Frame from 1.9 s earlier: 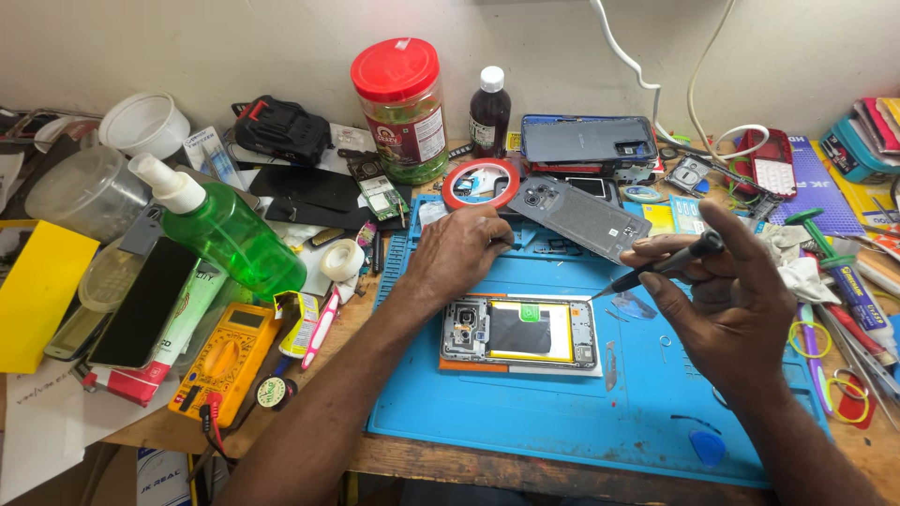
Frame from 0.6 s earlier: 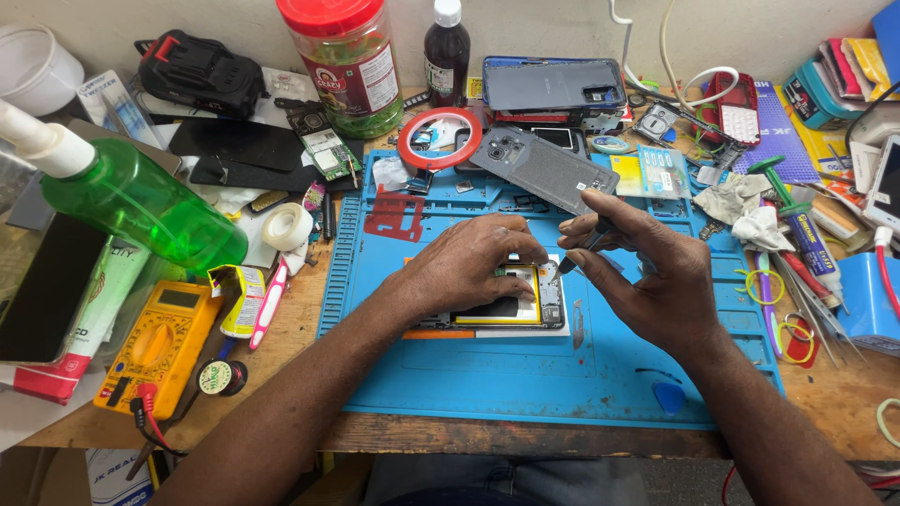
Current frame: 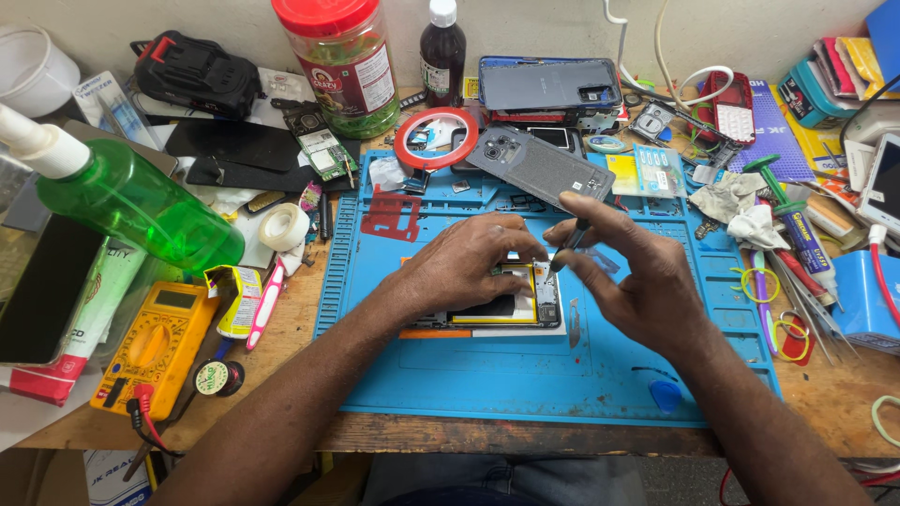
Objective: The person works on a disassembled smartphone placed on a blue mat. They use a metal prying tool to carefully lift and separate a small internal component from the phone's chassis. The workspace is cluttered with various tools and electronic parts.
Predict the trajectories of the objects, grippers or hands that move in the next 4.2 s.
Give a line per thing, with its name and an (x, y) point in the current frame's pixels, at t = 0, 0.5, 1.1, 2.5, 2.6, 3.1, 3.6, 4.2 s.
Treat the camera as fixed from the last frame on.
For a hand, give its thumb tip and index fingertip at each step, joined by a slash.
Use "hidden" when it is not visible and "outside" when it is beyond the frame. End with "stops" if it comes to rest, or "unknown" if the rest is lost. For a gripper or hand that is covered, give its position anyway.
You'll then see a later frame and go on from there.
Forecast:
black precision screwdriver: (568, 246) (569, 247) (567, 245) (581, 229) (590, 224) (622, 215) (617, 217) (578, 243)
left hand: (529, 290)/(543, 256) (567, 274)/(569, 218) (568, 278)/(562, 235) (537, 263)/(540, 247) (536, 270)/(537, 255) (492, 211)/(493, 205) (460, 203)/(474, 200) (534, 290)/(546, 265)
right hand: (559, 266)/(567, 199) (552, 274)/(572, 207) (552, 271)/(572, 204) (576, 253)/(598, 170) (582, 248)/(614, 162) (607, 236)/(670, 147) (599, 241)/(649, 154) (568, 261)/(583, 187)

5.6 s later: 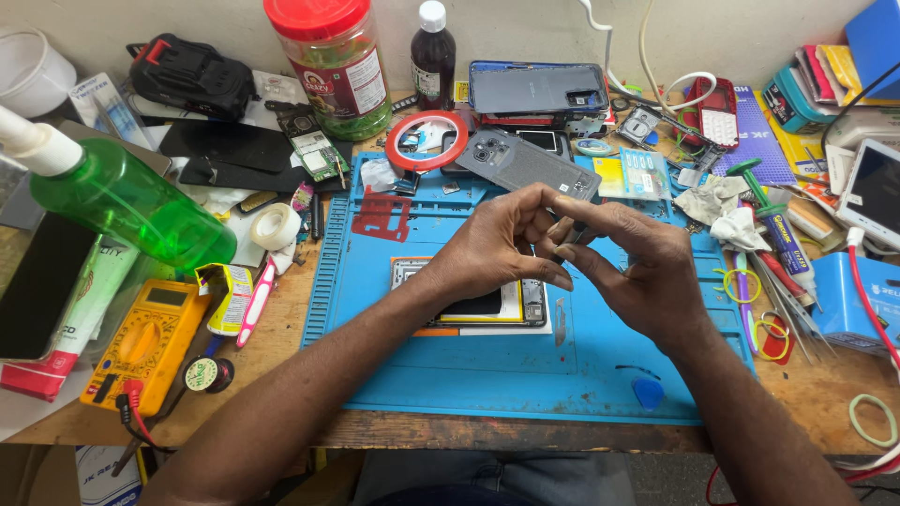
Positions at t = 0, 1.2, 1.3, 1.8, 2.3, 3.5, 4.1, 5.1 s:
black precision screwdriver: (568, 236) (556, 240) (554, 236) (568, 238) (586, 232) (631, 205) (626, 207) (571, 244)
left hand: (560, 276)/(566, 218) (572, 280)/(593, 208) (569, 276)/(588, 210) (564, 264)/(568, 216) (536, 278)/(544, 266) (528, 280)/(528, 273) (521, 263)/(523, 251) (529, 255)/(533, 236)
right hand: (560, 258)/(560, 196) (558, 261)/(565, 199) (559, 261)/(571, 203) (558, 256)/(573, 184) (571, 246)/(601, 160) (614, 215)/(676, 120) (609, 215)/(671, 116) (563, 253)/(590, 182)

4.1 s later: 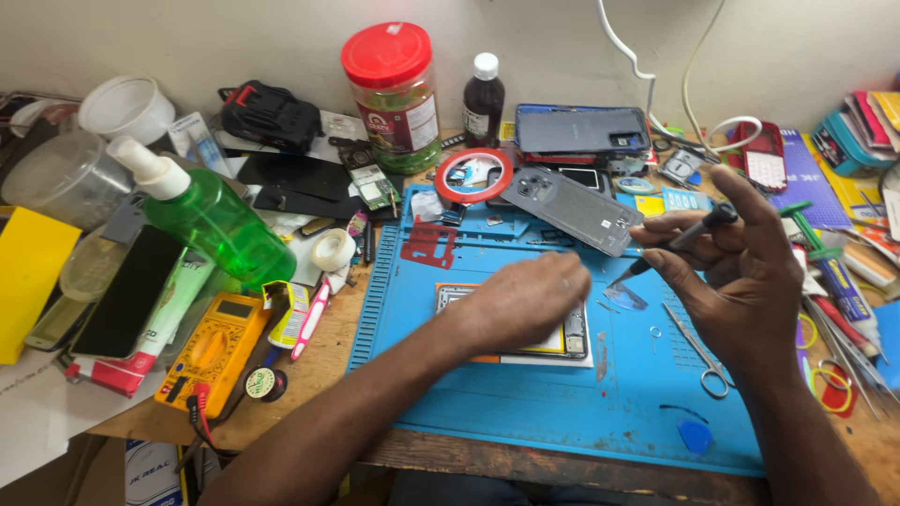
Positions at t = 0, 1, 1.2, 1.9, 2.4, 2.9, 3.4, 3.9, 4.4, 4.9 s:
black precision screwdriver: (669, 249) (614, 282) (610, 279) (596, 278) (579, 261) (569, 263) (559, 266) (580, 271) (591, 271) (613, 260)
left hand: (562, 298)/(564, 286) (571, 290)/(575, 272) (586, 310)/(602, 283) (583, 307)/(589, 288) (591, 310)/(599, 252) (580, 314)/(591, 252) (573, 306)/(583, 248) (581, 307)/(605, 244) (559, 306)/(566, 289) (569, 313)/(570, 302)
right hand: (652, 256)/(714, 167) (605, 290)/(633, 225) (597, 295)/(617, 231) (585, 297)/(593, 235) (577, 285)/(569, 231) (572, 283)/(557, 234) (568, 285)/(553, 230) (571, 304)/(576, 242) (584, 298)/(591, 209) (601, 291)/(634, 187)

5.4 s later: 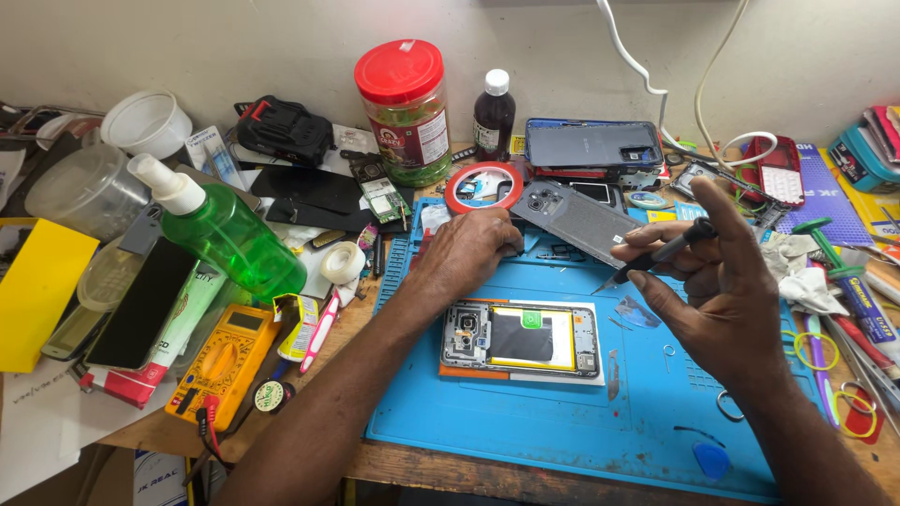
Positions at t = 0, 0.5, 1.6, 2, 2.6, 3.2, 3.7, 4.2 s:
black precision screwdriver: (651, 259) (625, 266) (606, 272) (608, 269) (611, 269) (607, 269) stops
left hand: (506, 252)/(517, 249) (517, 259)/(527, 253) (567, 319)/(572, 291) (597, 298)/(602, 234) (608, 296)/(611, 231) (609, 298)/(614, 233) (604, 299)/(601, 244) (570, 291)/(573, 276)
right hand: (637, 285)/(698, 180) (615, 285)/(650, 198) (593, 293)/(600, 224) (596, 288)/(604, 223) (593, 289)/(611, 225) (591, 292)/(608, 221) (592, 292)/(606, 217) (595, 293)/(608, 210)

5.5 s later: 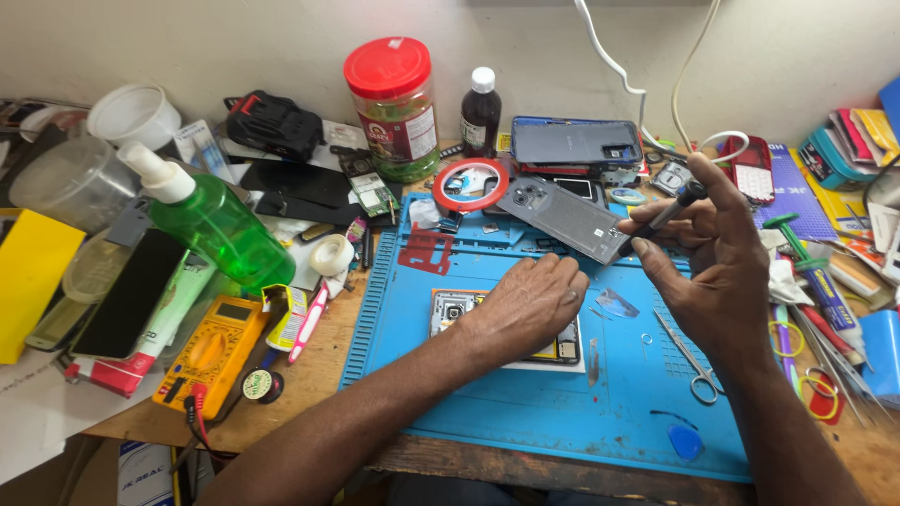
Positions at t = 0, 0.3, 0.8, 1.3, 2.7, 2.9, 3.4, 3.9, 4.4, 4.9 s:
black precision screwdriver: (654, 225) (655, 224) (654, 229) (646, 236) (583, 264) (585, 264) (587, 261) (584, 262) stops
left hand: (572, 298)/(567, 297) (568, 301)/(568, 299) (553, 293)/(558, 289) (487, 242)/(486, 249) (571, 286)/(585, 236) (580, 298)/(582, 241) (584, 291)/(599, 236) (577, 291)/(582, 239) (582, 295)/(593, 256) (585, 303)/(581, 259)
right hand: (636, 248)/(695, 156) (636, 252)/(691, 162) (636, 257)/(693, 164) (632, 262)/(680, 168) (572, 287)/(584, 221) (570, 284)/(586, 217) (571, 285)/(591, 223) (568, 289)/(588, 226) (575, 287)/(584, 226) (569, 291)/(591, 218)

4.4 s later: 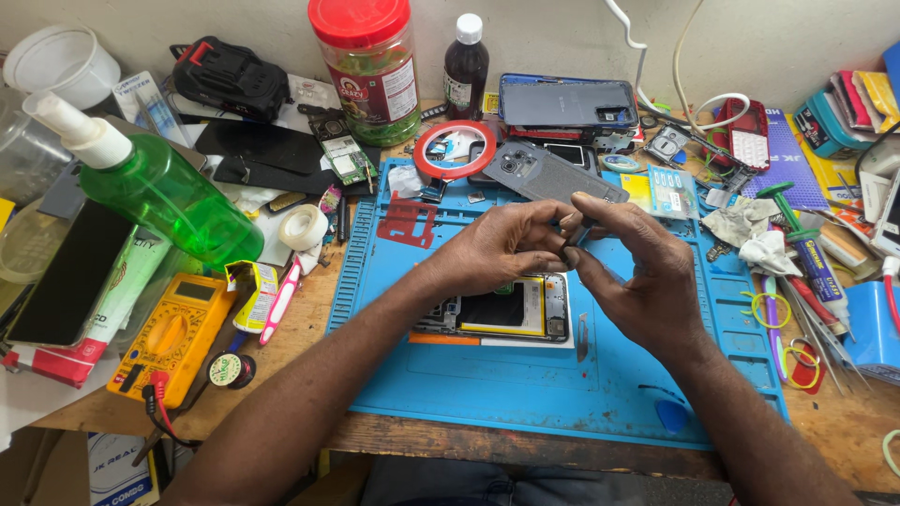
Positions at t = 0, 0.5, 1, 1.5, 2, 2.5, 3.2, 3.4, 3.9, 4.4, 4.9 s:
black precision screwdriver: (575, 238) (574, 241) (586, 236) (629, 217) (627, 220) (600, 227) (511, 238) (510, 235) (508, 238) (497, 243) (500, 240)
opened smartphone with exposed battery: (491, 306) (491, 306) (491, 306) (491, 306) (491, 306) (498, 311) (519, 308) stops
left hand: (571, 271)/(584, 229) (574, 279)/(571, 232) (540, 270)/(545, 256) (505, 226)/(503, 224) (481, 221)/(488, 211) (450, 356)/(461, 263) (506, 266)/(518, 226) (503, 266)/(512, 228) (498, 265)/(512, 227) (505, 280)/(512, 221) (498, 258)/(516, 198)
right hand: (565, 262)/(578, 197) (558, 267)/(585, 188) (574, 257)/(610, 171) (602, 241)/(666, 150) (601, 244)/(660, 154) (581, 251)/(633, 162) (502, 257)/(515, 185) (498, 256)/(509, 185) (490, 260)/(505, 196) (491, 267)/(492, 196) (487, 264)/(495, 192)

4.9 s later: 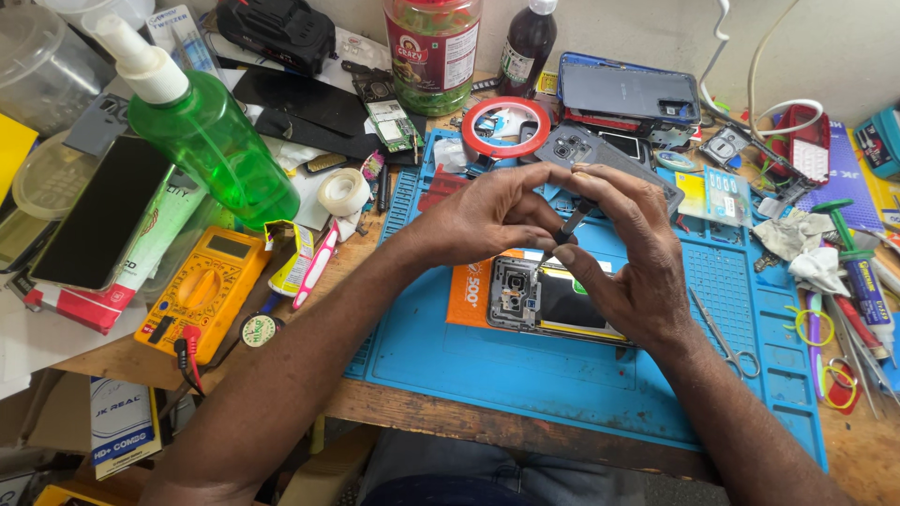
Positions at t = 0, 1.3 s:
left hand: (558, 249)/(583, 188) (560, 257)/(581, 210)

